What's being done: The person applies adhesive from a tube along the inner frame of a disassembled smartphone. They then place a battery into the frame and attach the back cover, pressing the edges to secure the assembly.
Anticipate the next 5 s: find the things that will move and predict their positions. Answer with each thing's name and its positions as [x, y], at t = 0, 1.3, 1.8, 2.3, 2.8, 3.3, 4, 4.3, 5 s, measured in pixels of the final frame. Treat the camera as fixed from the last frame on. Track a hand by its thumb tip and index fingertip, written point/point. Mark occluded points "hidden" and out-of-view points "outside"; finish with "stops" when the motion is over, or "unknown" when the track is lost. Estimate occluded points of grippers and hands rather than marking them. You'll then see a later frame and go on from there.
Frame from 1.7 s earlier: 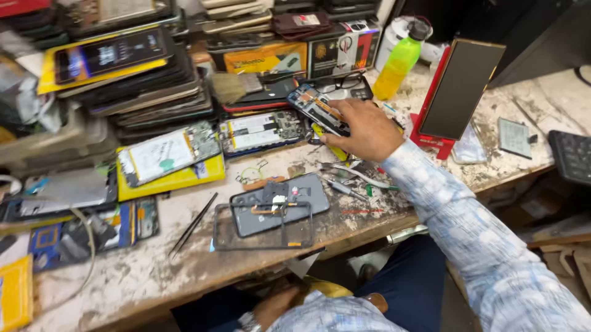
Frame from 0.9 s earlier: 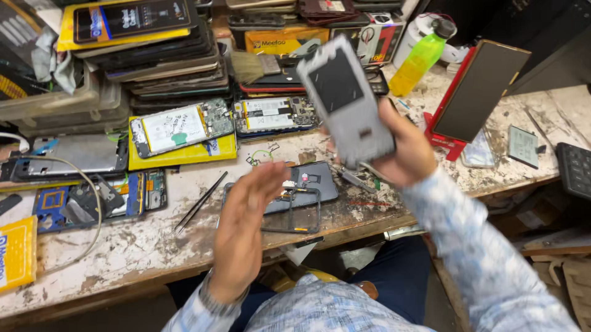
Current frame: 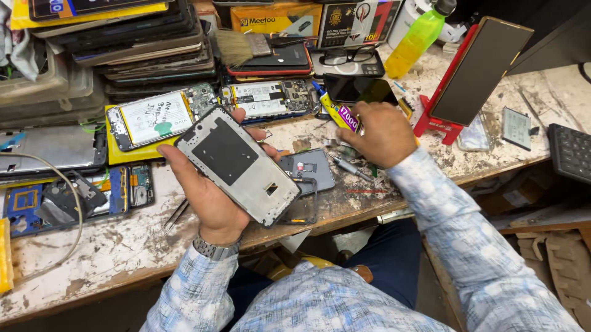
smartphone frame with silver plate and black patch: [238, 166] [253, 172] [260, 168] [281, 180] [272, 185] [274, 192] [212, 193] [256, 198] [273, 203]
yellow and white adhesive tube with blue nozzle: [340, 114] [341, 85] [323, 103] [342, 117] [332, 121] [341, 121] [376, 109] [366, 137] [305, 185]
left hand: [158, 150]/[239, 112] [220, 147]/[267, 112] [233, 148]/[270, 104] [253, 153]/[289, 115] [251, 168]/[275, 120] [251, 174]/[280, 138] [131, 181]/[201, 139] [177, 177]/[252, 136] [210, 182]/[259, 148]
right hand: [338, 134]/[354, 112] [350, 100]/[337, 82] [367, 95]/[343, 95] [385, 98]/[356, 101] [361, 101]/[339, 108] [341, 105]/[319, 127] [383, 90]/[352, 110] [369, 118]/[344, 133] [289, 179]/[298, 179]

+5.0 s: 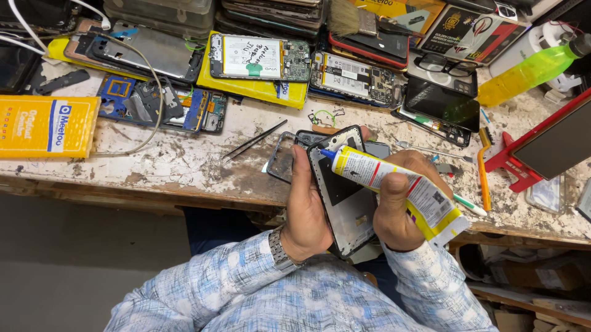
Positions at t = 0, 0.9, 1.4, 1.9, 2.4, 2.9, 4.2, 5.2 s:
smartphone frame with silver plate and black patch: [345, 192] [347, 195] [348, 193] [342, 185] [341, 182] [339, 179] [335, 172] [330, 166]
yellow and white adhesive tube with blue nozzle: [397, 187] [393, 191] [393, 193] [388, 195] [387, 195] [388, 194] [389, 198] [384, 201]
left hand: [297, 149]/[352, 135] [299, 148]/[364, 135] [296, 144]/[373, 138] [286, 137]/[361, 126] [286, 133]/[362, 123] [282, 130]/[359, 120] [278, 126]/[355, 114] [270, 119]/[349, 109]
right hand: [390, 175]/[383, 179] [383, 179]/[379, 182] [384, 181]/[378, 184] [378, 184]/[370, 185] [376, 180]/[372, 189] [378, 181]/[372, 188] [379, 183]/[370, 192] [373, 186]/[363, 192]

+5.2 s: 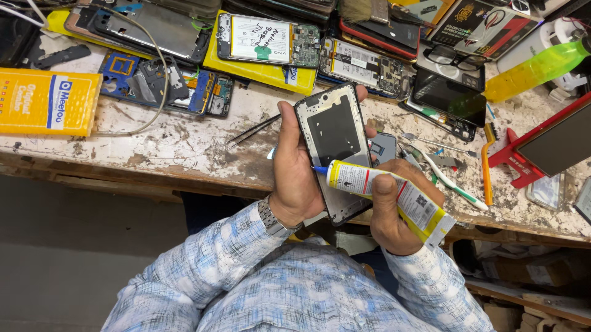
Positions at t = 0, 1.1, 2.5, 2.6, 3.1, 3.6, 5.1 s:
smartphone frame with silver plate and black patch: [336, 154] [335, 149] [326, 138] [326, 137] [323, 132] [320, 127] [307, 112]
left hand: [275, 103]/[358, 94] [275, 97]/[356, 86] [261, 92]/[338, 73] [260, 93]/[338, 73] [256, 89]/[334, 70] [251, 87]/[329, 65] [230, 81]/[304, 50]

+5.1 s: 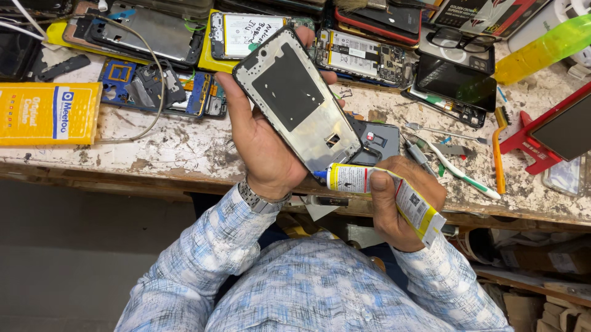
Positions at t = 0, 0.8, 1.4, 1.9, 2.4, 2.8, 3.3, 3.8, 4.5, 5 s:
smartphone frame with silver plate and black patch: [297, 104] [291, 99] [284, 94] [280, 92] [279, 95] [279, 95] [277, 96] [277, 97] [278, 97] [281, 106]
yellow and white adhesive tube with blue nozzle: [388, 188] [388, 189] [389, 189] [393, 189] [393, 190] [396, 188] [400, 182] [407, 175] [418, 167] [451, 157]
left hand: [215, 77]/[290, 39] [208, 77]/[279, 37] [197, 76]/[269, 30] [192, 79]/[267, 33] [189, 85]/[265, 32] [188, 84]/[263, 39] [188, 86]/[261, 35] [189, 88]/[258, 33] [188, 89]/[260, 34] [194, 88]/[269, 44]
right hand: [375, 171]/[374, 181] [376, 171]/[374, 183] [377, 172]/[376, 184] [380, 174]/[378, 183] [381, 173]/[381, 186] [386, 170]/[384, 182] [391, 165]/[390, 176] [397, 160]/[392, 170] [409, 152]/[410, 164] [449, 142]/[408, 155]

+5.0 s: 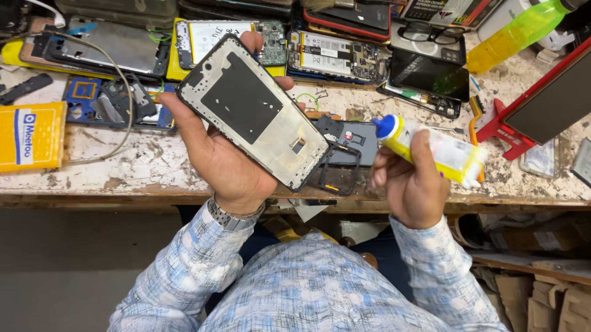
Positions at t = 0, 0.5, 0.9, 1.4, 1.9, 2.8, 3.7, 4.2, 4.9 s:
smartphone frame with silver plate and black patch: [253, 113] [250, 109] [246, 111] [246, 112] [249, 112] [250, 114] [252, 114] [280, 146] [323, 190]
yellow and white adhesive tube with blue nozzle: [430, 150] [388, 202] [371, 205] [381, 188] [392, 180] [391, 176] [393, 177] [449, 167] [404, 161]
left hand: [159, 101]/[235, 50] [156, 110]/[227, 55] [154, 116]/[228, 60] [152, 115]/[226, 59] [153, 115]/[232, 61] [153, 115]/[234, 63] [153, 114]/[233, 58] [193, 118]/[277, 82] [264, 135]/[337, 124]
right hand: [428, 135]/[388, 151] [369, 186]/[367, 188] [350, 194]/[353, 199] [364, 175]/[367, 181] [375, 168]/[378, 174] [376, 165]/[378, 172] [377, 164]/[381, 169] [435, 147]/[408, 136] [383, 145]/[387, 139]

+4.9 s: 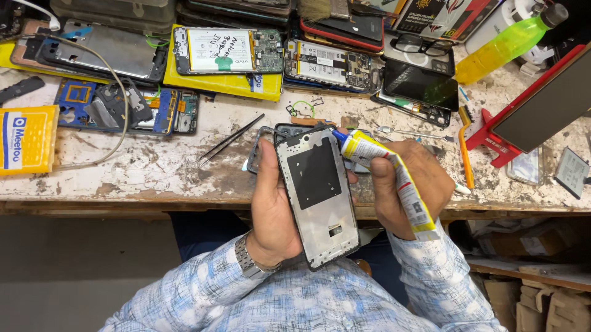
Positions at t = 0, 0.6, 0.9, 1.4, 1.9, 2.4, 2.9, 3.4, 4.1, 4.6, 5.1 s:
smartphone frame with silver plate and black patch: [318, 197] [319, 197] [320, 197] [331, 199] [337, 196] [336, 193] [332, 188] [330, 184] [324, 180] [326, 180] [322, 175]
yellow and white adhesive tube with blue nozzle: [395, 170] [395, 168] [395, 168] [402, 164] [407, 164] [406, 166] [402, 166] [403, 168] [403, 171] [399, 173] [398, 173]
left hand: [260, 143]/[331, 133] [263, 143]/[332, 129] [264, 144]/[338, 138] [277, 152]/[342, 148] [300, 168]/[332, 131] [303, 170]/[332, 129] [296, 166]/[331, 123] [291, 163]/[324, 120] [282, 161]/[318, 114] [285, 161]/[311, 116] [278, 156]/[310, 113]
right hand: [376, 154]/[379, 148] [376, 151]/[379, 148] [377, 151]/[380, 148] [382, 148]/[388, 148] [388, 147]/[393, 149] [388, 149]/[389, 152] [384, 151]/[388, 158] [385, 154]/[388, 157] [384, 156]/[387, 159] [379, 158]/[384, 161] [380, 158]/[385, 161]

